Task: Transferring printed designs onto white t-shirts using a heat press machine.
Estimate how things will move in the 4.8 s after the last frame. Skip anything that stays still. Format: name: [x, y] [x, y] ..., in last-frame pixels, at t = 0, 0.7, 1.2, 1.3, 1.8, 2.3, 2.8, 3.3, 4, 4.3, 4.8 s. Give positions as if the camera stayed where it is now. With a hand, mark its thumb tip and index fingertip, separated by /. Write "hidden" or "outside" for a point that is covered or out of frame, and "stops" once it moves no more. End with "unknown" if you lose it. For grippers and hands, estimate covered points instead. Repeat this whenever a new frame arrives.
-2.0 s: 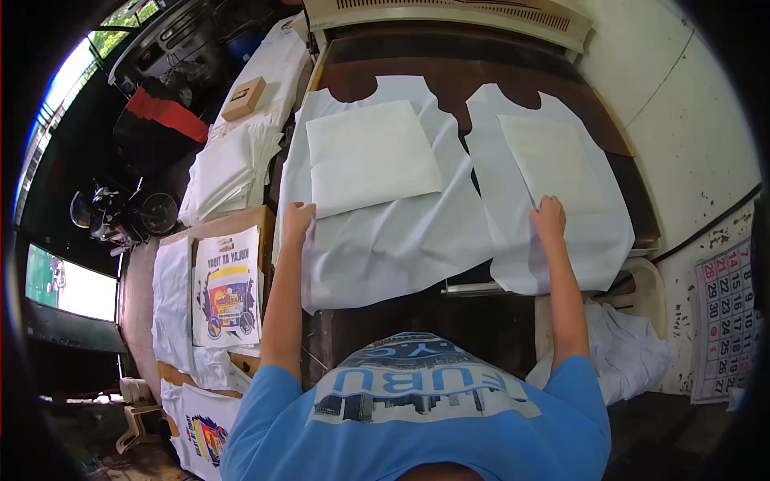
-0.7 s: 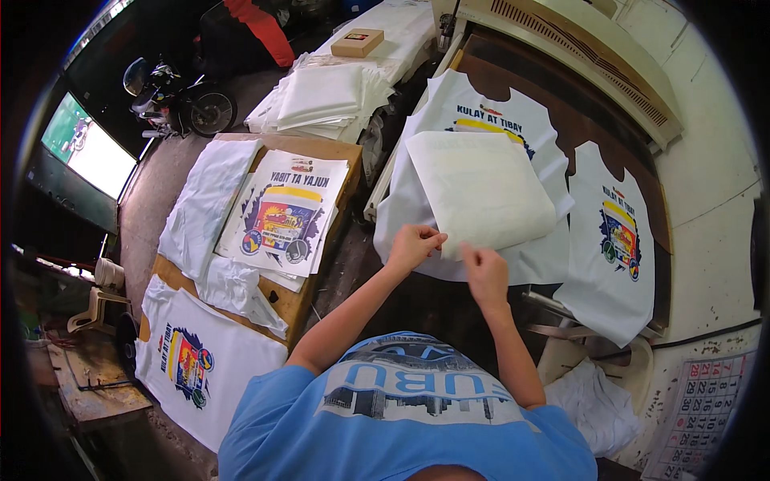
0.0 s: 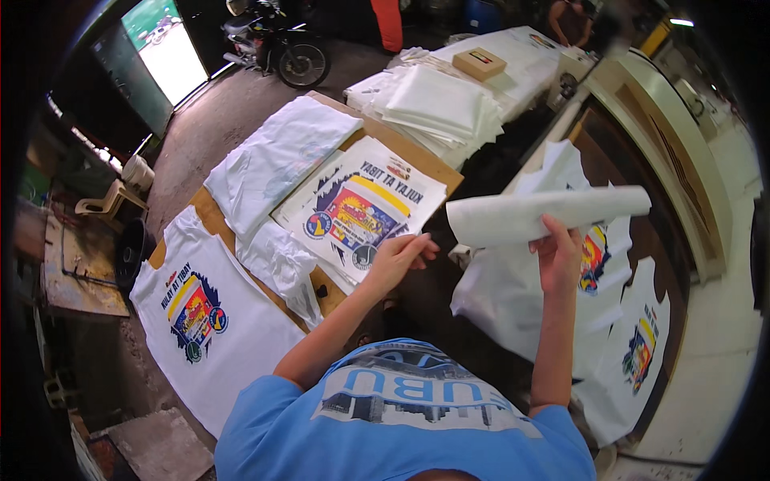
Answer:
used white transfer paper: [547, 214] [464, 51] [438, 101] stops
used white transfer paper: [547, 219] [464, 51] [438, 101] [438, 101] hidden hidden hidden hidden hidden hidden hidden
printed white shirt panel: [634, 355] [634, 355] [634, 355] [634, 355] [634, 355] [634, 355] [634, 355] [637, 379] [665, 373] [679, 280] [620, 250]
left hand: [424, 238]/[433, 250] [292, 276]/[270, 296] [296, 277]/[275, 299] [296, 278]/[275, 300] [293, 265]/[273, 281] [363, 320]/[360, 307] [563, 382]/[563, 375] [585, 391]/[581, 382] [674, 363]/[669, 349] [720, 204]/[713, 189] [524, 198]/[510, 186]
right hand: [552, 215]/[552, 210] [472, 69]/[476, 68] [431, 124]/[420, 127] [429, 122]/[417, 127] [380, 229]/[381, 239] [444, 338]/[442, 353] [553, 427]/[549, 423] [599, 432]/[599, 426] [696, 433]/[700, 424] unknown

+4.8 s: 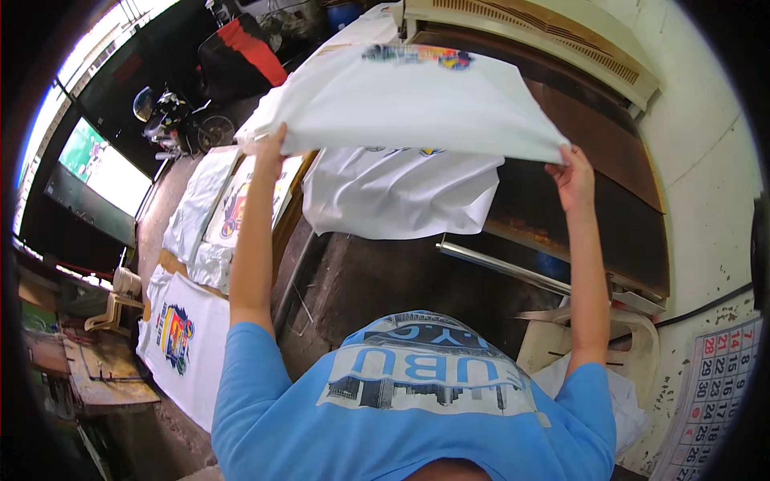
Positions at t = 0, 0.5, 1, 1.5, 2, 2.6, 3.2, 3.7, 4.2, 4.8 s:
printed white shirt panel: [409, 96] [403, 153] [405, 155] [399, 154] [396, 165] [308, 312] [232, 430] [214, 468] [169, 420] [93, 338]
printed white shirt panel: [403, 186] [403, 186] [380, 171] [371, 155] [365, 167] [293, 319] [220, 465] outside [156, 440] [90, 345]
left hand: [283, 122]/[285, 123] [308, 213]/[311, 215] [311, 219]/[313, 222] [308, 224]/[311, 231] [299, 245]/[299, 250] [257, 429]/[261, 427] outside outside outside/[129, 476] [82, 421]/[80, 415]
right hand: [566, 147]/[562, 146] [478, 192]/[477, 192] [510, 219]/[514, 222] [508, 229]/[517, 236] [528, 249]/[530, 251] [395, 246]/[396, 245] [231, 242]/[227, 240] [195, 311]/[196, 307] [106, 253]/[107, 250] [93, 228]/[94, 226]

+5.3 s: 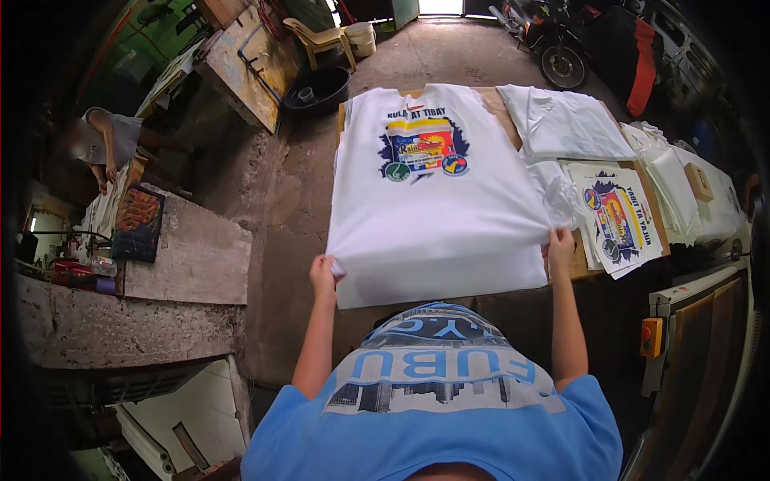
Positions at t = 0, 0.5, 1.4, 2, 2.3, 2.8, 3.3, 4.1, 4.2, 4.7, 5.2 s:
printed white shirt panel: [431, 180] [434, 196] [434, 205] [443, 199] stops
printed white shirt panel: [431, 184] [435, 199] hidden hidden hidden hidden hidden hidden hidden hidden hidden
left hand: [329, 256]/[331, 258] [337, 285]/[340, 289] [350, 291]/[346, 303] [438, 374]/[425, 376] [442, 473]/[441, 467] outside outside outside outside outside outside
right hand: [551, 228]/[550, 232] [549, 268]/[555, 266] outside/[364, 479] outside outside outside outside outside outside outside outside

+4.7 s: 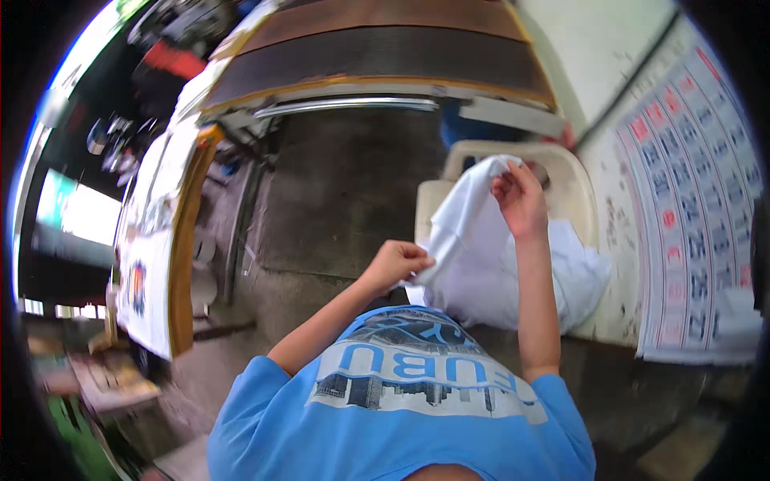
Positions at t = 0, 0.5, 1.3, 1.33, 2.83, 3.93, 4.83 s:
blank white shirt panel: [463, 228] [414, 292] [221, 247] [214, 251] [289, 100] [298, 82] [245, 35]
blank white shirt panel: hidden hidden [416, 171] [422, 176] [456, 64] stops
left hand: [431, 261]/[430, 263] [376, 255]/[376, 264] [139, 273]/[146, 262] [134, 277]/[141, 266] [203, 59]/[195, 53] [210, 66]/[215, 68] [137, 38]/[141, 32]
right hand: [516, 166]/[508, 161] [375, 270]/[395, 272] [506, 148]/[497, 134] [512, 147]/[505, 132] [330, 23]/[334, 33] [371, 81]/[374, 81] outside

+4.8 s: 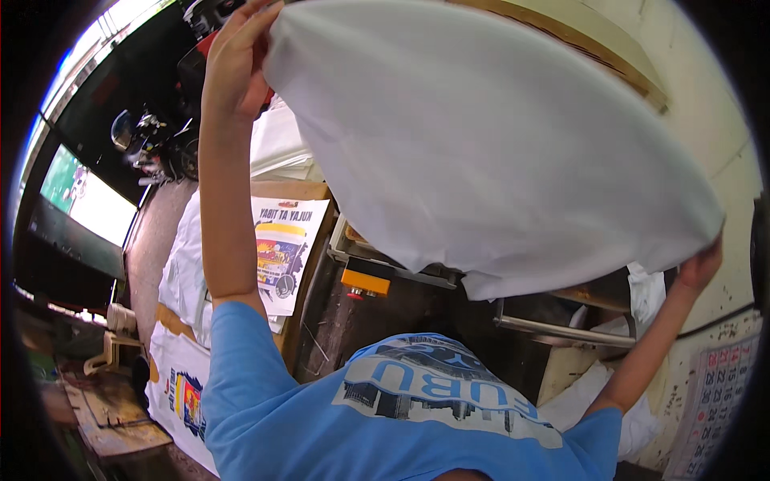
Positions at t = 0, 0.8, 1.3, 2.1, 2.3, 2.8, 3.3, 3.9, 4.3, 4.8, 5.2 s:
blank white shirt panel: [487, 150] [502, 31] [491, 113] [487, 141] [485, 146] [497, 145] stops
blank white shirt panel: [646, 292] [646, 292] [646, 292] [646, 292] [646, 292] [646, 292] [646, 292] [647, 299] [687, 319] [633, 294] [658, 291]
left hand: [264, 10]/[275, 0] outside [410, 98]/[407, 88] [387, 162]/[387, 160] [385, 168]/[383, 165] [407, 211]/[410, 209] [543, 361]/[543, 362] [624, 302]/[621, 307] [698, 227]/[699, 235] [596, 276]/[589, 283] [640, 214]/[630, 210]
right hand: [717, 224]/[709, 203] [646, 58]/[640, 53] [586, 143]/[583, 142] [576, 217]/[577, 221] [577, 222]/[579, 226] [591, 281]/[592, 282] [637, 333]/[638, 334] [663, 325]/[660, 326] [733, 330]/[735, 322] [658, 341]/[650, 332] [718, 316]/[717, 304]

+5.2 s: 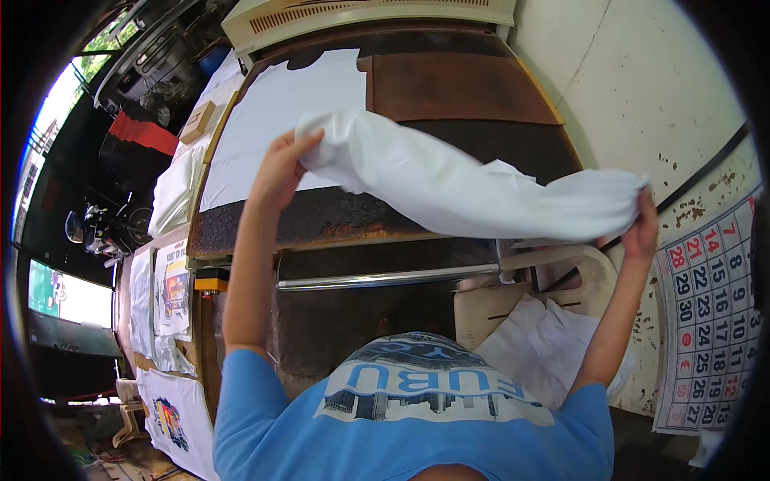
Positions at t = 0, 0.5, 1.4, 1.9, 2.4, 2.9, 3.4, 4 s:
blank white shirt panel: [274, 114] [274, 114] [274, 114] [274, 114] [274, 114] [274, 114] [274, 114] [279, 139]
blank white shirt panel: [463, 192] [437, 84] [458, 1] [458, 97] [461, 106] [453, 109] stops
left hand: [312, 127]/[323, 127] [215, 28]/[216, 11] outside [376, 111]/[373, 101] [383, 153]/[383, 148] [366, 165]/[363, 159] [203, 215]/[202, 216] [216, 208]/[214, 210]
right hand: [645, 193]/[635, 176] [696, 93]/[688, 79] [593, 13]/[588, 11] [552, 107]/[550, 108] [561, 154]/[566, 158] [566, 154]/[570, 154] [410, 162]/[416, 162] [383, 171]/[389, 170]

